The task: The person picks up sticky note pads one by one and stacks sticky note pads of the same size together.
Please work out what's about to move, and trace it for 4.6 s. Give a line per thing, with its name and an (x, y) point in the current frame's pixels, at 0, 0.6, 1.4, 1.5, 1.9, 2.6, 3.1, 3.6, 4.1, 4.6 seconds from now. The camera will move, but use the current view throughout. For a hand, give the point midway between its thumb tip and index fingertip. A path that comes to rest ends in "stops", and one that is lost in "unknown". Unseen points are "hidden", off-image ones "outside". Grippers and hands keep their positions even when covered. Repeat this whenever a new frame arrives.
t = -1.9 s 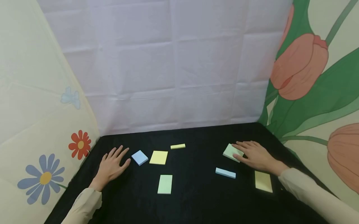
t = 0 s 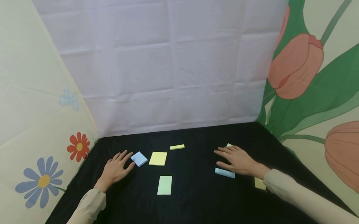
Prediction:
right hand: (224, 158) (221, 159) (218, 161) (217, 161) (214, 162) (209, 165) (205, 167) (202, 169) (198, 172) (197, 174)

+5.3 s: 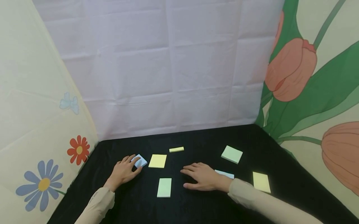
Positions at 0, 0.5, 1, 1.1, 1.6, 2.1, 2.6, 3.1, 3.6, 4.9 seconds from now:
green rectangular sticky note pad: (164, 187) (164, 187) (164, 187) (164, 187) (164, 187) (164, 187) (164, 188) (168, 187) (170, 186) (171, 185)

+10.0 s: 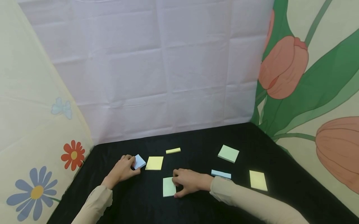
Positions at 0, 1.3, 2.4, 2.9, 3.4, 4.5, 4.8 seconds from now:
blue rectangular sticky note pad: (139, 162) (147, 162) (154, 164) (156, 166) (158, 168) (165, 174) (166, 175)
left hand: (143, 168) (151, 170) (158, 171) (161, 173) (163, 175) (170, 181) (170, 183)

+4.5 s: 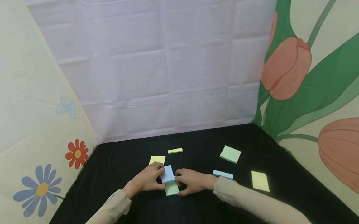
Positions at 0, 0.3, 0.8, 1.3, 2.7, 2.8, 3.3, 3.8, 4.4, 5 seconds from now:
blue rectangular sticky note pad: (167, 174) (167, 175) (169, 178) (170, 180) (171, 183) stops
left hand: (171, 181) (172, 182) (172, 184) (173, 186) (175, 190) stops

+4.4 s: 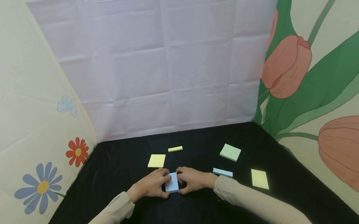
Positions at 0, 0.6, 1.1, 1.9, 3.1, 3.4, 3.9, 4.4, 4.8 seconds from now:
left hand: (176, 190) (176, 190) (178, 189) (178, 186) (177, 181) (177, 181) (176, 180) (176, 180) (177, 185)
right hand: (188, 189) (188, 189) (189, 189) (190, 187) (194, 184) (196, 183) (201, 182) (205, 183) (209, 182)

